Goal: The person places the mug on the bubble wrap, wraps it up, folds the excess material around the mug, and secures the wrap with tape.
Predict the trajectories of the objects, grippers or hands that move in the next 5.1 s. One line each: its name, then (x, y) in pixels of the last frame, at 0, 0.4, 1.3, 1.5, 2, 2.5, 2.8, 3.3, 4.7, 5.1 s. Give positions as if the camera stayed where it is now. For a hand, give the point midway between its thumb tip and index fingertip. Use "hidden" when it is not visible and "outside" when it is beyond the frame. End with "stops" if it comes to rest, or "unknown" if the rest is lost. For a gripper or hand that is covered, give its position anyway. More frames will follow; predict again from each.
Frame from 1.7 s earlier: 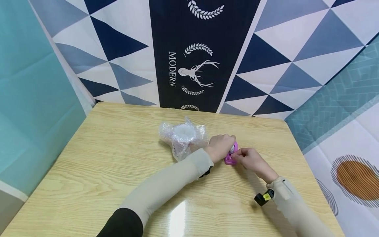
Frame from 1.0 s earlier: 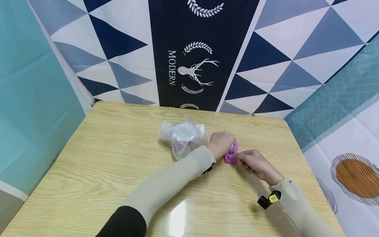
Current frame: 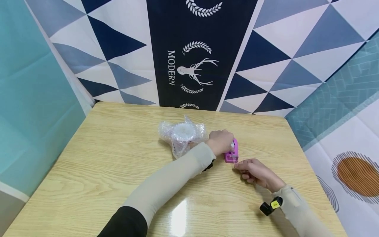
pink tape dispenser: (232, 151) (232, 151) (232, 151) (232, 151) (234, 152) (229, 144) stops
strip of clear tape: (233, 164) (232, 163) (232, 164) (232, 164) (234, 174) (232, 159) (217, 152) (188, 125) (184, 125) (184, 125)
left hand: (237, 149) (237, 149) (238, 149) (237, 149) (240, 151) (234, 157) (217, 151) (187, 121) stops
right hand: (242, 169) (242, 168) (241, 168) (243, 168) (243, 178) (240, 169) (228, 159) (202, 130) (194, 130) (195, 130)

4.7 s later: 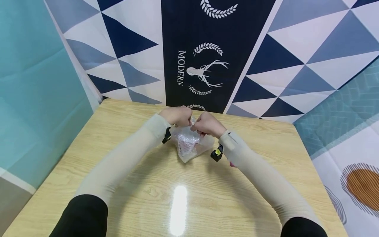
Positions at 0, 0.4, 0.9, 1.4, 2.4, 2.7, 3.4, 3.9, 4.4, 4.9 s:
left hand: (194, 125) (193, 124) (195, 123) (194, 123) (196, 126) (193, 126) (166, 131) (173, 137) (178, 137) (179, 137)
right hand: (201, 132) (202, 132) (203, 131) (201, 131) (201, 133) (203, 133) (220, 142) (215, 146) (213, 147) (211, 146)

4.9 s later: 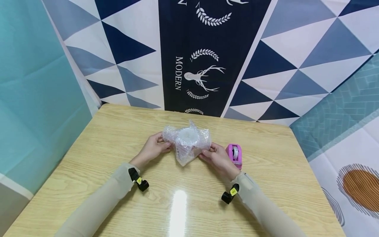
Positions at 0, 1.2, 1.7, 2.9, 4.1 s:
bubble-wrapped mug: (188, 142) (187, 120) stops
pink tape dispenser: (235, 155) (235, 155) (235, 155) (238, 158) (242, 152)
left hand: (177, 140) (180, 119) (177, 124) (186, 156) (208, 163)
right hand: (209, 148) (206, 126) (211, 128) (236, 152) (244, 151)

